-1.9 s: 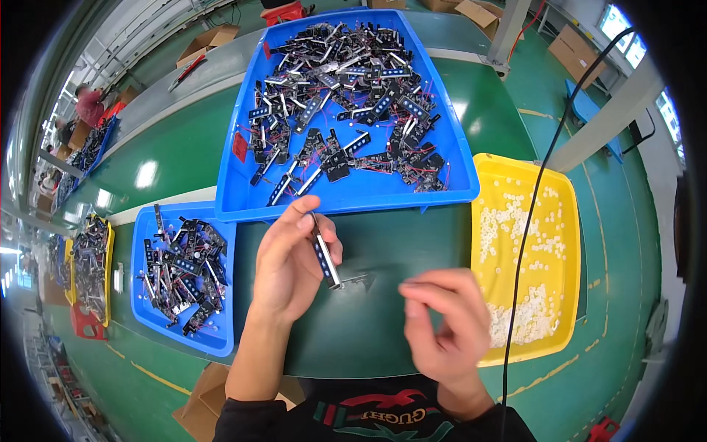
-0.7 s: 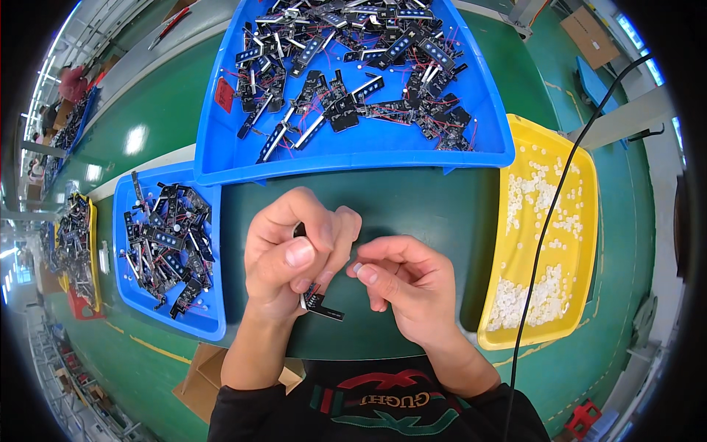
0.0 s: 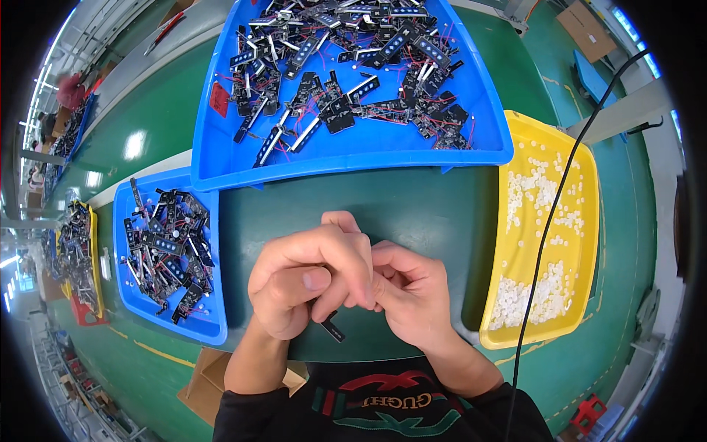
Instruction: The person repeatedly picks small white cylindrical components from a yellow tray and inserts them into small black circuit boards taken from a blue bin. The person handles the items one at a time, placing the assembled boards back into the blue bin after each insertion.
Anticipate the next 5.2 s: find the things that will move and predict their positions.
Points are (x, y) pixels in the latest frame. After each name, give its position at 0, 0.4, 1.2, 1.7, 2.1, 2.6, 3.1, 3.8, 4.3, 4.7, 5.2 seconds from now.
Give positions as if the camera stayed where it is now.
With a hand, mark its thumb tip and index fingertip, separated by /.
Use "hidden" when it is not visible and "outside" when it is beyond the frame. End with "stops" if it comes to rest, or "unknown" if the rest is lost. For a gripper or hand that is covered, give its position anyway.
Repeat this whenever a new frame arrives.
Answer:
black circuit board with wires: (329, 322) (342, 282) (357, 271) (342, 280) (351, 289) (358, 279) (330, 287) hidden hidden hidden hidden
black circuit board with wires: hidden hidden hidden hidden hidden hidden hidden hidden hidden (315, 80) (268, 135)
small white cylindrical cap: (373, 285) (384, 293) (420, 275) (405, 271) (413, 268) (418, 270) (397, 270) hidden hidden hidden hidden
left hand: (321, 273)/(347, 296) (287, 234)/(328, 212) (400, 278)/(400, 254) (388, 255)/(399, 239) (392, 266)/(407, 249) (401, 272)/(405, 256) (356, 292)/(359, 272) (176, 187)/(155, 149) (313, 92)/(308, 87) (304, 98)/(303, 92) (291, 183)/(278, 171)
right hand: (356, 278)/(350, 261) (374, 299)/(383, 284) (406, 289)/(427, 265) (399, 279)/(408, 265) (402, 281)/(416, 264) (414, 276)/(416, 257) (392, 279)/(401, 256) (512, 272)/(519, 245) (512, 263)/(509, 247) (512, 254)/(513, 254) (531, 263)/(535, 258)

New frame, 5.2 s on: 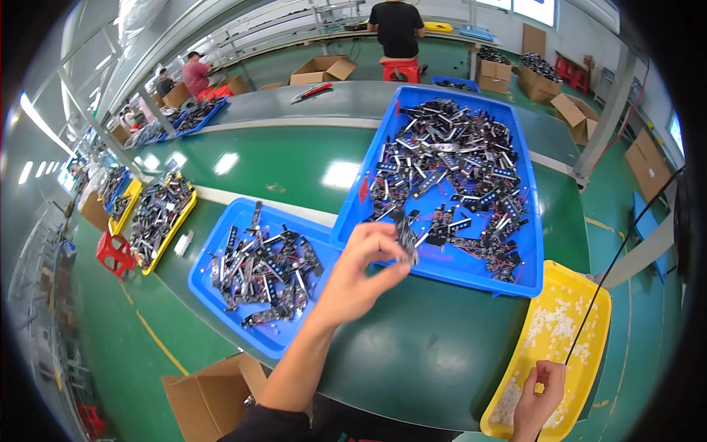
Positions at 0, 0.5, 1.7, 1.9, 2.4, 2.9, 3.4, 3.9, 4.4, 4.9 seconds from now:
black circuit board with wires: (404, 236) (418, 324) (400, 309) (402, 316) (412, 323) (414, 327) (249, 282) (291, 269) hidden hidden
black circuit board with wires: (398, 242) (398, 242) (398, 242) (398, 242) (398, 242) (398, 242) (398, 242) (398, 242) (397, 236) (407, 231)
left hand: (406, 270)/(401, 260) (415, 339)/(411, 330) (418, 328)/(414, 320) (422, 335)/(418, 329) (425, 345)/(425, 339) (428, 353)/(428, 343) (262, 283)/(261, 279) (272, 267)/(285, 265) (406, 254)/(399, 231) (408, 222)/(402, 212)
right hand: (537, 373)/(540, 369) (445, 341)/(452, 329) (439, 349)/(458, 338) (439, 348)/(454, 339) (445, 345)/(452, 329) (442, 348)/(440, 337) (506, 385)/(509, 368) (521, 373)/(526, 360) (508, 389)/(515, 376) (524, 386)/(531, 383)

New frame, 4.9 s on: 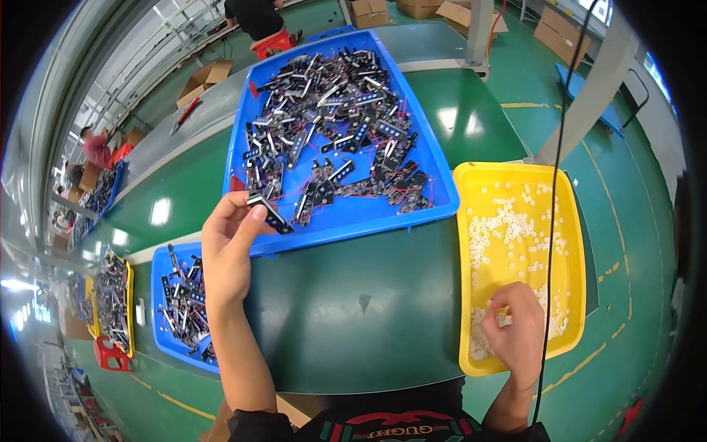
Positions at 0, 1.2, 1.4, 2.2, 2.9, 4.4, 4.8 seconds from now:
black circuit board with wires: (270, 214) (324, 289) (324, 289) (325, 290) (328, 293) hidden hidden
black circuit board with wires: (304, 204) (304, 204) (304, 204) (304, 204) (304, 204) (273, 186) (320, 264)
left hand: (261, 207)/(257, 198) (329, 296)/(323, 278) (333, 298)/(325, 279) (336, 302)/(326, 286) (347, 313)/(331, 296) (276, 186)/(266, 172) (311, 256)/(305, 240)
right hand: (496, 311)/(501, 307) (365, 308)/(366, 292) (363, 310)/(364, 294) (368, 310)/(363, 294) (367, 316)/(368, 303) (489, 296)/(491, 293) (389, 316)/(389, 304)

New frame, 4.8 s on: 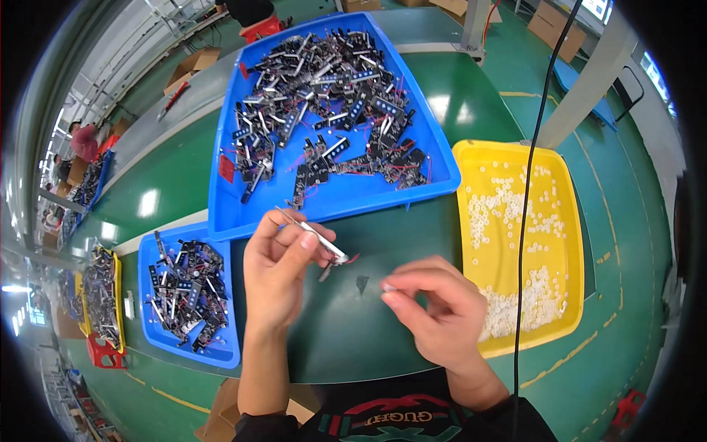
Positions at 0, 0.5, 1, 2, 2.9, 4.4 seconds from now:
black circuit board with wires: (320, 240) (323, 265) (332, 265) (338, 267) (343, 264) hidden
small white cylindrical cap: (387, 287) (394, 271) (388, 277) hidden hidden hidden
left hand: (309, 233)/(302, 216) (339, 267)/(310, 253) (334, 262)/(319, 253) (347, 274)/(328, 254) (349, 276)/(326, 254) (319, 153)/(305, 140)
right hand: (394, 296)/(395, 283) (392, 282)/(396, 267) (380, 295)/(385, 265) (377, 295)/(376, 283) (372, 300)/(382, 290) (477, 294)/(480, 284)

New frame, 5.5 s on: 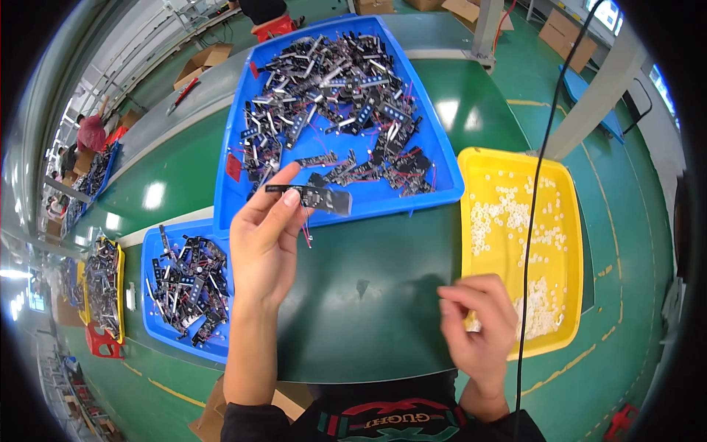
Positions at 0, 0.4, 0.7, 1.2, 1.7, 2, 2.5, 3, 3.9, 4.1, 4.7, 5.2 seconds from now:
black circuit board with wires: (315, 198) (333, 240) (334, 247) (340, 256) (341, 258) (340, 264) (341, 278) (344, 285) (134, 282) (138, 277) hidden hidden
small white cylindrical cap: hidden (376, 265) (377, 271) (379, 274) (375, 283) (376, 289) (377, 294) (380, 292) hidden hidden hidden hidden
left hand: (291, 194)/(289, 169) (333, 256)/(328, 227) (347, 270)/(339, 240) (352, 276)/(343, 247) (355, 278)/(337, 251) (361, 283)/(333, 259) (363, 291)/(332, 271) (370, 297)/(328, 274) (153, 290)/(134, 275) (155, 284)/(142, 268) (276, 164)/(270, 158) (301, 176)/(302, 161)
right hand: (446, 302)/(446, 287) (378, 277)/(379, 260) (380, 284)/(379, 262) (383, 287)/(381, 269) (375, 296)/(378, 277) (369, 303)/(389, 276) (370, 301)/(396, 268) (377, 295)/(395, 279) (491, 287)/(493, 267) (482, 291)/(482, 271) (485, 305)/(491, 307) (490, 310)/(491, 304)

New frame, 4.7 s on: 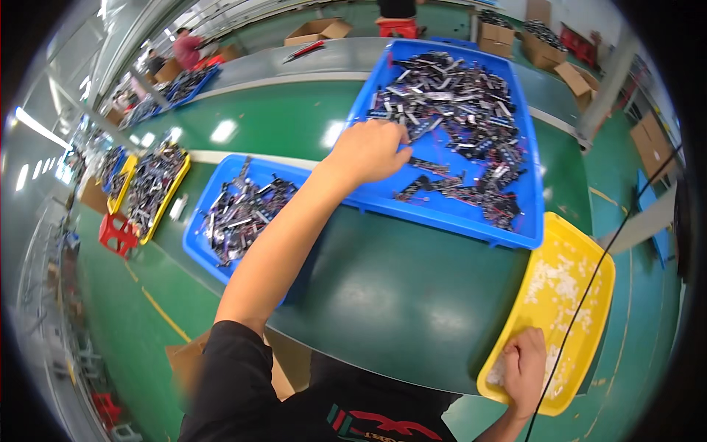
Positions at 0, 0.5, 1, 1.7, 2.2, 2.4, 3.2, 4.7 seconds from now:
black circuit board with wires: (429, 167) (424, 165) (442, 225) (434, 255) (436, 258) (435, 259) (439, 259) (401, 285)
small white cylindrical cap: hidden hidden (460, 352) (461, 288) (455, 282) (458, 282) (455, 295) (443, 296)
left hand: (401, 152)/(396, 144) (411, 172)/(415, 161) (441, 261)/(452, 217) (437, 265)/(441, 223) (443, 279)/(441, 235) (442, 282)/(445, 237) (446, 289)/(443, 240) (442, 311)/(437, 291)
right hand: (513, 350)/(516, 353) (516, 355)/(520, 348) (454, 346)/(471, 341) (451, 294)/(466, 283) (451, 291)/(462, 282) (453, 288)/(465, 280) (450, 303)/(462, 294) (444, 303)/(447, 291)

